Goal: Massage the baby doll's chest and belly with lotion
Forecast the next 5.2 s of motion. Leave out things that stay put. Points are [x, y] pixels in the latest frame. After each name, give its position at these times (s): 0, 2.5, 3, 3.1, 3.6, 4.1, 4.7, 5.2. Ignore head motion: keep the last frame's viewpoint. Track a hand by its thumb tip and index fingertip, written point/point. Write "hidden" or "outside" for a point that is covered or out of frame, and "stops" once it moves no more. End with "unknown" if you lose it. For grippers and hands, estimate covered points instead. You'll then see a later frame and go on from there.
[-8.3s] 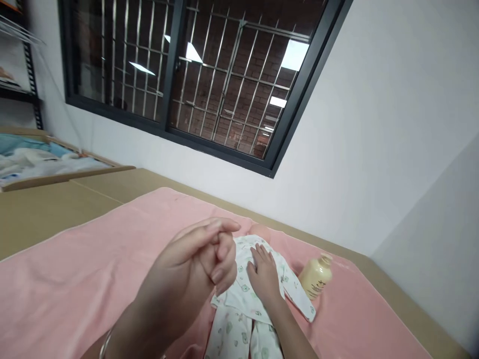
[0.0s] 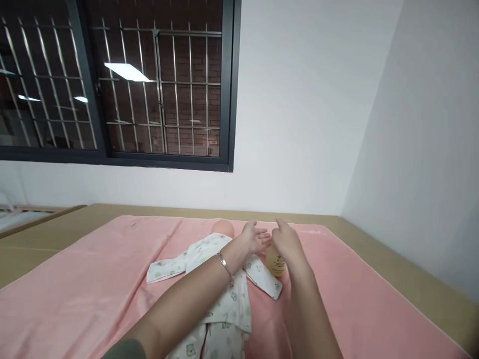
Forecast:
left hand: [258, 222]/[268, 229] [177, 240]/[209, 229] [163, 273]/[208, 263] [154, 258]/[207, 249] [171, 234]/[218, 238] [200, 232]/[207, 230] [199, 238]/[211, 240] [199, 239]/[211, 241]
right hand: [281, 228]/[278, 217] [116, 327]/[156, 252] [170, 288]/[193, 233] [145, 307]/[179, 245] [179, 271]/[173, 233] [209, 251]/[207, 236] [210, 251]/[216, 238] [219, 248]/[220, 240]

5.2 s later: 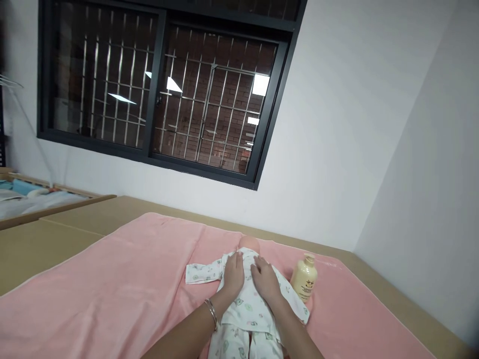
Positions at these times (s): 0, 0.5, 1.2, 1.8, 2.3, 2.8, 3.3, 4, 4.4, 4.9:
left hand: [239, 251]/[245, 255] [245, 257]/[241, 249] stops

